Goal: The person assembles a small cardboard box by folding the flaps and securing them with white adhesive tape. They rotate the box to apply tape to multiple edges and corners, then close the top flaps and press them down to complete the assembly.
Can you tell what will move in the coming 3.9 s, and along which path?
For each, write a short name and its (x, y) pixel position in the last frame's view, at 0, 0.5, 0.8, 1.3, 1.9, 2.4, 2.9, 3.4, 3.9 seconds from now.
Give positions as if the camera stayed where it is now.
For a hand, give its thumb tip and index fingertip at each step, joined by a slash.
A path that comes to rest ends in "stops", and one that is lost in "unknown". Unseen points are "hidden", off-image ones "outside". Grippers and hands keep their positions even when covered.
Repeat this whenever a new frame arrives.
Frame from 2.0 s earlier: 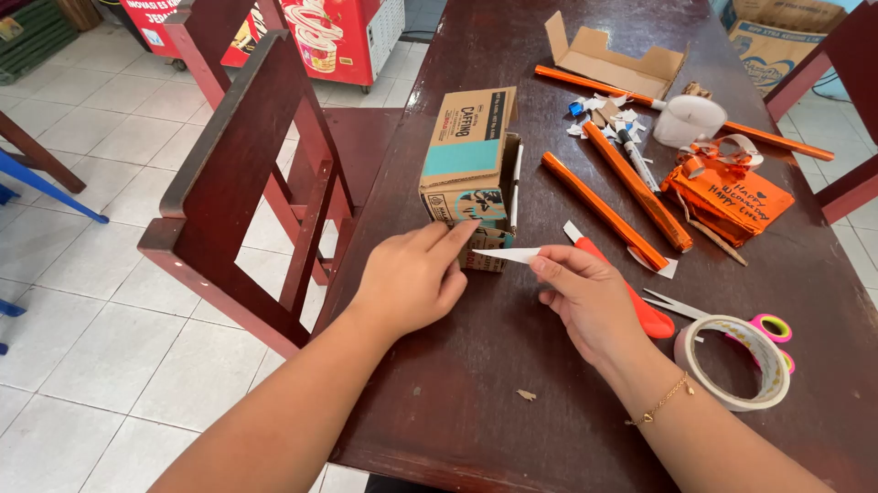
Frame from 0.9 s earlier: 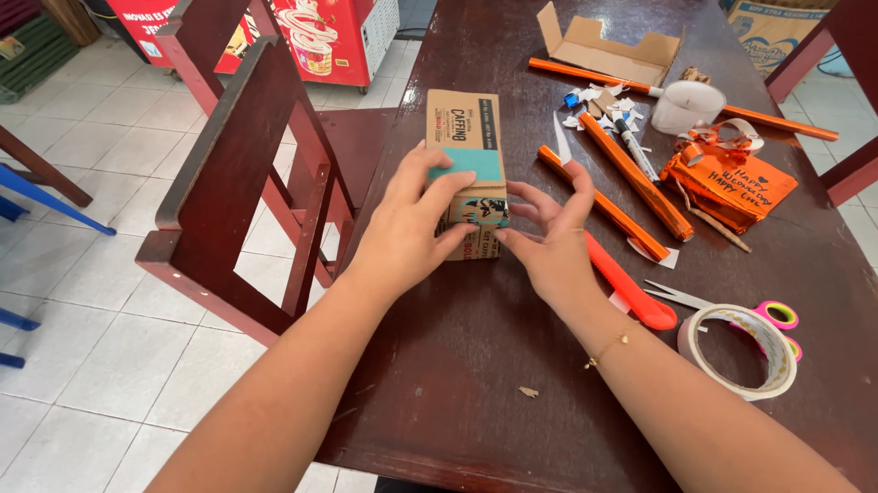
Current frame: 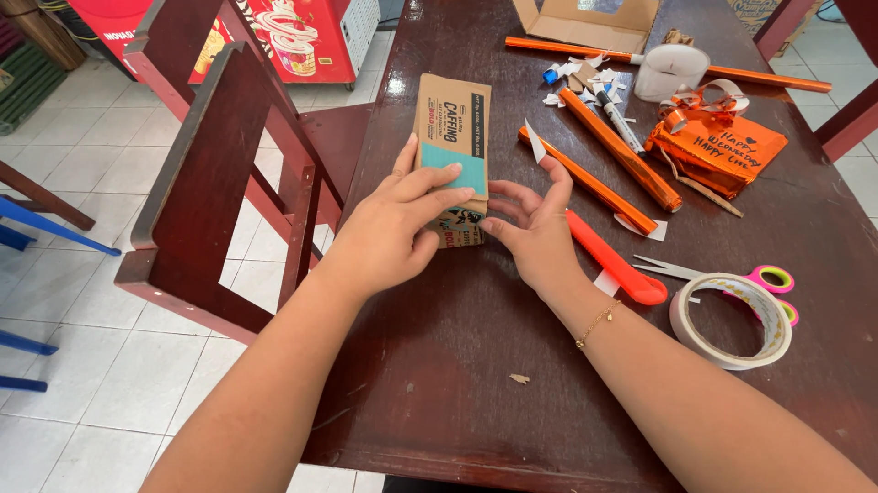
small printed cardboard box: (451, 159) (439, 158) (422, 164) (414, 163) (424, 171) (426, 165) (412, 154) (450, 105) (454, 94)
tapered strip of white tape: (535, 142) (474, 226) (474, 232) (449, 238) (486, 235) (455, 224) (457, 212) (523, 122) (515, 44)
left hand: (423, 232)/(465, 196) (405, 208)/(429, 127) (403, 199)/(422, 134) (402, 210)/(413, 142) (426, 203)/(400, 157) (416, 210)/(429, 195) (412, 210)/(438, 195) (429, 211)/(416, 179) (467, 189)/(457, 144)
right hand: (491, 223)/(538, 159) (511, 214)/(508, 217) (481, 237)/(492, 223) (467, 259)/(443, 198) (498, 241)/(498, 226) (470, 232)/(469, 217) (479, 232)/(473, 204) (526, 139)/(524, 108) (510, 133)/(525, 50)

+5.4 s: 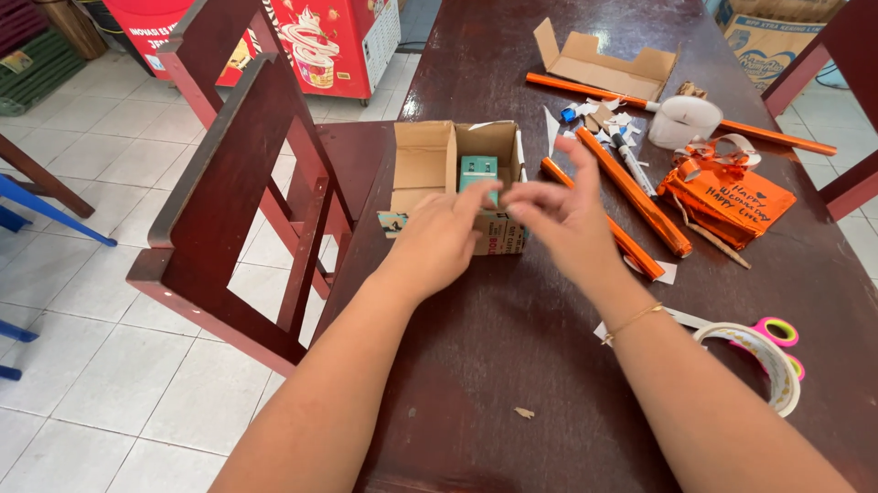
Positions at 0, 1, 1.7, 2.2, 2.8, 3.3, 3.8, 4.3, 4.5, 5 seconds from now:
small printed cardboard box: (466, 185) (469, 185) (468, 185) (473, 186) (481, 186) (487, 186) (489, 187) (488, 188) (466, 187) (461, 190)
tapered strip of white tape: (551, 129) (503, 219) (507, 217) (516, 220) (515, 224) (519, 228) (523, 227) (525, 229) (507, 238) (497, 240)
left hand: (473, 234)/(491, 184) (493, 227)/(485, 209) (494, 219)/(483, 212) (497, 220)/(487, 217) (499, 227)/(490, 223) (500, 228)/(492, 223) (504, 229)/(491, 227) (502, 238)/(491, 232) (484, 246)/(470, 242) (477, 249)/(462, 241)
right hand: (518, 210)/(554, 145) (520, 223)/(528, 219) (526, 221)/(529, 218) (538, 221)/(542, 217) (533, 232)/(538, 215) (545, 236)/(550, 228) (549, 231)/(556, 230) (551, 236)/(558, 235) (531, 247)/(539, 241) (532, 236)/(530, 230)

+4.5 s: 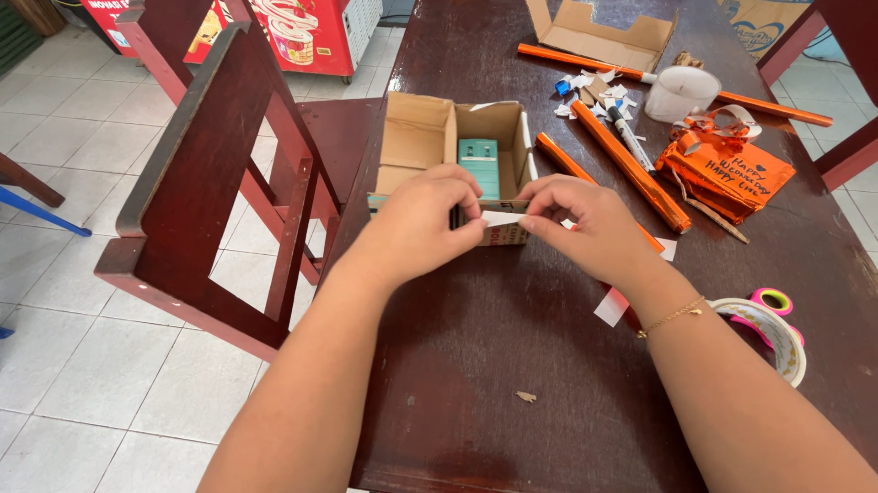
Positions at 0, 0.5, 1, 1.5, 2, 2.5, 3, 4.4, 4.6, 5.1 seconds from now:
tapered strip of white tape: (502, 218) (493, 220) (507, 207) (527, 199) (516, 193) (508, 204) (506, 214) (513, 204) stops
left hand: (479, 226)/(464, 223) (472, 230)/(456, 222) (483, 226)/(475, 183) (485, 210)/(491, 186) (488, 206)/(477, 201) (478, 216)/(477, 208) (488, 231)/(484, 191) (487, 217)/(492, 198) stops
right hand: (528, 226)/(535, 220) (528, 215)/(527, 208) (513, 210)/(505, 182) (553, 182)/(558, 172) (538, 192)/(538, 181) (532, 203)/(534, 195) (525, 213)/(529, 209) (538, 201)/(546, 198) (537, 204)/(547, 201) (535, 203)/(535, 205)

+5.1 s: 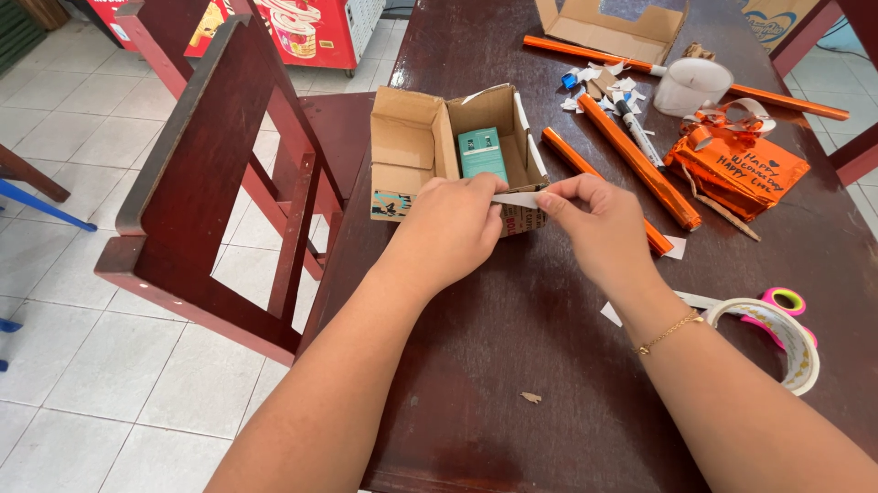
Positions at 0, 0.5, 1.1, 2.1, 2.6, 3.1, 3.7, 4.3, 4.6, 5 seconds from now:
small printed cardboard box: (464, 156) (463, 156) (462, 156) (476, 156) (473, 163) (470, 166) (454, 163) (511, 153) (496, 136) (501, 137)
tapered strip of white tape: (519, 199) (519, 200) (519, 198) (530, 206) (522, 211) (519, 219) (504, 217) (557, 138) (547, 124) (565, 131)
left hand: (495, 208)/(497, 192) (495, 205)/(497, 192) (506, 205)/(495, 196) (521, 204)/(509, 199) (503, 206)/(513, 202) (473, 219)/(520, 205) (488, 237)/(473, 217) (581, 241)/(436, 131) (547, 211)/(425, 117) (549, 219)/(441, 136)
right hand: (544, 198)/(544, 201) (545, 197)/(544, 201) (543, 197)/(544, 200) (536, 214)/(538, 196) (541, 212)/(531, 202) (528, 229)/(533, 215) (524, 236)/(520, 193) (583, 173)/(574, 119) (557, 172)/(562, 101) (586, 169)/(609, 147)

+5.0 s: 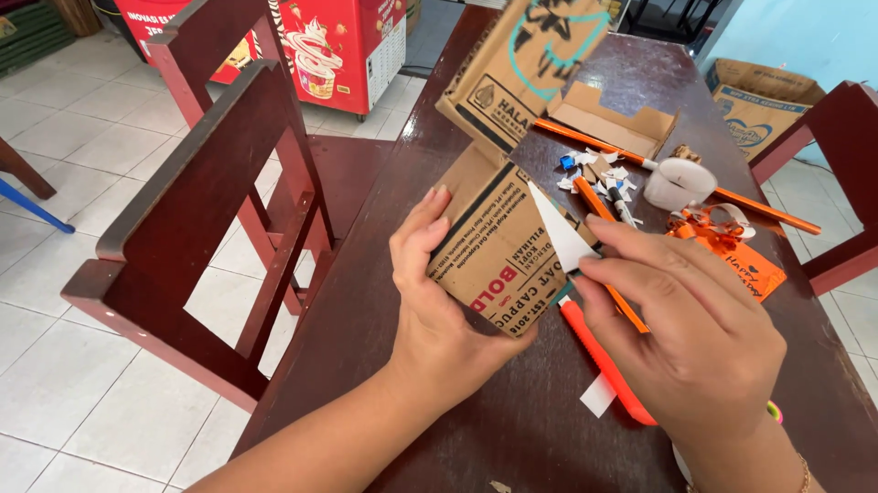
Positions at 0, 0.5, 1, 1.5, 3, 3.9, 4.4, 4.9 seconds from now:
small printed cardboard box: (499, 226) (503, 230) (505, 232) (506, 232) (506, 230) (507, 230) (510, 233) (528, 250)
tapered strip of white tape: (561, 233) (565, 242) (565, 244) (565, 244) (564, 242) (566, 243) (566, 236) (582, 255)
left hand: (538, 307)/(440, 221) (538, 314)/(446, 233) (541, 314)/(448, 238) (540, 317)/(450, 237) (542, 315)/(446, 234) (542, 317)/(451, 237) (535, 311)/(457, 223) (549, 329)/(468, 233)
right hand: (578, 272)/(603, 257) (580, 283)/(600, 271) (582, 280)/(602, 268) (581, 280)/(601, 268) (579, 285)/(599, 274) (583, 283)/(602, 276) (580, 284)/(601, 250) (593, 299)/(574, 247)

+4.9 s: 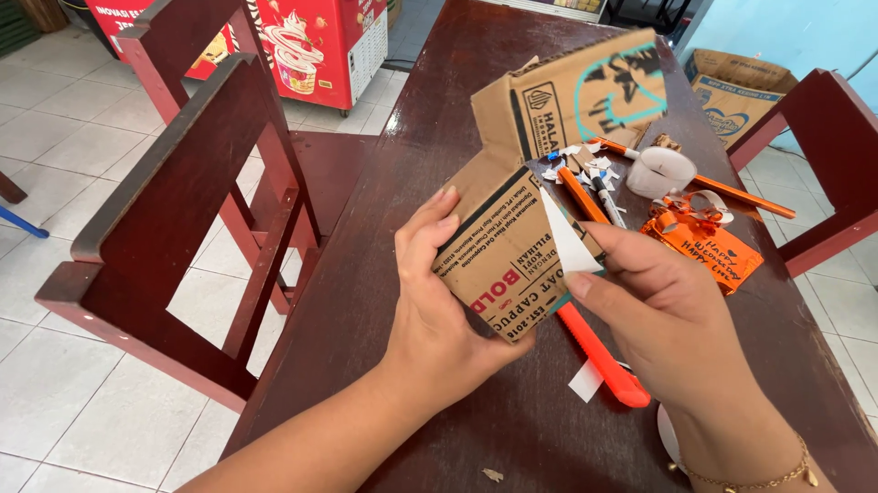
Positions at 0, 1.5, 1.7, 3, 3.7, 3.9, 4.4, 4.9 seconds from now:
small printed cardboard box: (514, 236) (511, 231) (504, 225) (502, 223) (518, 234) (519, 233) (495, 225) (548, 227)
tapered strip of white tape: (568, 240) (566, 238) (557, 226) (559, 224) (581, 233) (575, 228) (612, 217) hidden
left hand: (537, 315)/(453, 219) (538, 314)/(448, 217) (526, 309)/(447, 207) (529, 309)/(458, 213) (539, 320)/(464, 215) (537, 322)/(464, 215) (529, 310)/(434, 209) (520, 320)/(445, 207)
right hand: (580, 283)/(559, 232) (585, 277)/(565, 216) (585, 261)/(604, 220) (573, 264)/(586, 257) (725, 191)/(742, 184) (622, 281)/(666, 202) (678, 240)/(642, 209) (592, 270)/(568, 246)

